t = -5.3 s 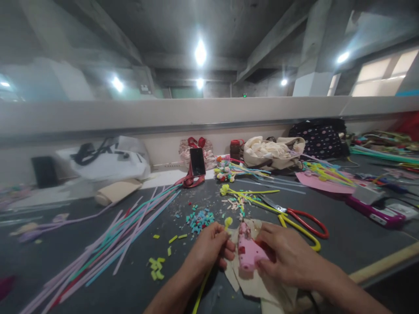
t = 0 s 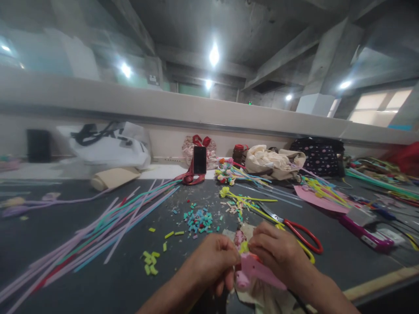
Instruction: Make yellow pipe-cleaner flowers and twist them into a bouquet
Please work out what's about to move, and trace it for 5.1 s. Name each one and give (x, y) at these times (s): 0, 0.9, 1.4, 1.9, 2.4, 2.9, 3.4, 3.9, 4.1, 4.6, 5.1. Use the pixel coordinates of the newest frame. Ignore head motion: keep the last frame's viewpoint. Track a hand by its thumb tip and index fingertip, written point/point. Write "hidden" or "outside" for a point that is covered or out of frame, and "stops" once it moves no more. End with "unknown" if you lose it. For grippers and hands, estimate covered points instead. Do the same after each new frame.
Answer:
yellow pipe-cleaner flower with stem: (236, 260) (236, 258) (236, 257) (237, 255) (239, 242) stops
left hand: (240, 259)/(241, 269) (238, 259)/(241, 269) (239, 259)/(241, 269) (236, 257)/(239, 267) (240, 242)/(237, 252) stops
right hand: (253, 244)/(250, 252) (248, 249)/(248, 260) (249, 247)/(250, 261) (254, 246)/(248, 255) (254, 242)/(248, 223) (247, 240)/(248, 244) (244, 230)/(246, 245) (244, 230)/(246, 248) (244, 230)/(246, 249) (243, 232)/(246, 250) (241, 235)/(244, 253)

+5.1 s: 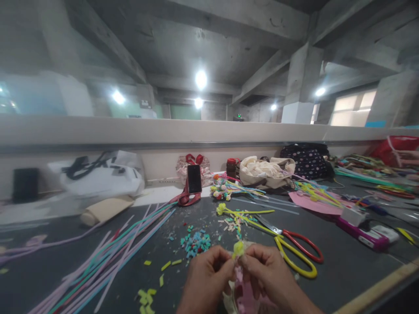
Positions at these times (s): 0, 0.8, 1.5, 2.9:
yellow pipe-cleaner flower with stem: (235, 259) (222, 271) (217, 279) (220, 278)
pink hot glue gun: (248, 292) (248, 292) (248, 292) (278, 222)
left hand: (236, 259)/(234, 272) (228, 249)/(235, 251) (226, 245)/(228, 256) (232, 253)/(227, 266)
right hand: (237, 254)/(243, 274) (225, 265)/(223, 283) (258, 256)/(256, 259) (284, 224)/(276, 236)

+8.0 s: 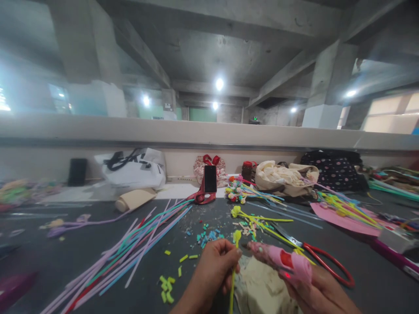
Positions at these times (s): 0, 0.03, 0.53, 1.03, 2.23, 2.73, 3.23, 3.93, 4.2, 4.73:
yellow pipe-cleaner flower with stem: (233, 276) (233, 276) (193, 277) (149, 289) (164, 284) (244, 261) (246, 267) (241, 271) stops
short yellow pipe-cleaner piece: (183, 258) (183, 258) (183, 258) (183, 258) (211, 255) (245, 234) (243, 240) (243, 244) (246, 245) (247, 242)
left hand: (242, 249)/(238, 258) (241, 248)/(238, 257) (210, 225)/(206, 235) (176, 226)/(173, 232) (185, 233)/(181, 246) (242, 232)/(242, 244) (243, 237)/(244, 250) (245, 239)/(241, 257) stops

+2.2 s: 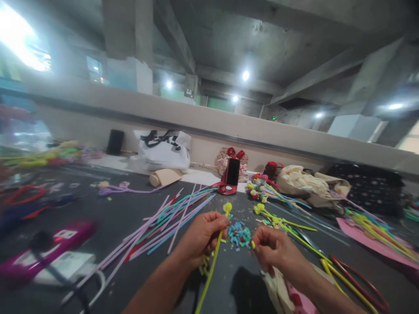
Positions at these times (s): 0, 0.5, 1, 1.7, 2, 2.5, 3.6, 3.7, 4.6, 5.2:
yellow pipe-cleaner flower with stem: (214, 260) (285, 258) (286, 264) (281, 266) (280, 268) (282, 267) (279, 265) (279, 265) (280, 278) (280, 278)
short yellow pipe-cleaner piece: (253, 245) (288, 233) (285, 239) (284, 242) (285, 244) (286, 241) (290, 249) (291, 250) hidden hidden
left hand: (231, 219)/(226, 230) (284, 231)/(281, 242) (283, 235)/(279, 248) (285, 238)/(279, 253) (286, 239)/(280, 254) (285, 239)/(282, 254) (291, 248)/(279, 259) (292, 251)/(280, 260) (298, 266)/(298, 280) (299, 266)/(297, 281)
right hand: (254, 248)/(254, 252) (284, 237)/(286, 243) (287, 244)/(286, 250) (287, 247)/(284, 247) (285, 246)/(286, 250) (285, 244)/(287, 248) (289, 250)/(288, 253) (290, 251)/(290, 257) (314, 261)/(314, 268) (314, 261)/(313, 269)

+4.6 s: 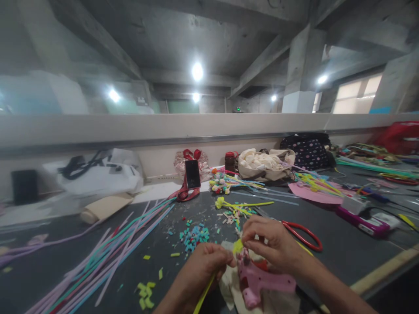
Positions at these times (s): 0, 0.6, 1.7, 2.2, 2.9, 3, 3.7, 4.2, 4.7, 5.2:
yellow pipe-cleaner flower with stem: (215, 277) (214, 278) (215, 277) (208, 266) (215, 268) (215, 268) (213, 259) (204, 248) (212, 263) (226, 276)
left hand: (235, 254)/(236, 269) (236, 254)/(235, 270) (232, 256)/(235, 269) (225, 246)/(227, 256) (229, 251)/(230, 265) (229, 252)/(230, 266) (222, 238)/(225, 247) (209, 228)/(215, 235) (223, 234)/(221, 242) (232, 244)/(229, 259)
right hand: (246, 243)/(246, 250) (247, 243)/(245, 252) (244, 241)/(245, 251) (256, 225)/(245, 220) (247, 250)/(233, 237) (246, 250)/(233, 242) (256, 220)/(251, 212) (248, 230)/(244, 237) (255, 235)/(243, 220) (271, 290)/(266, 273)

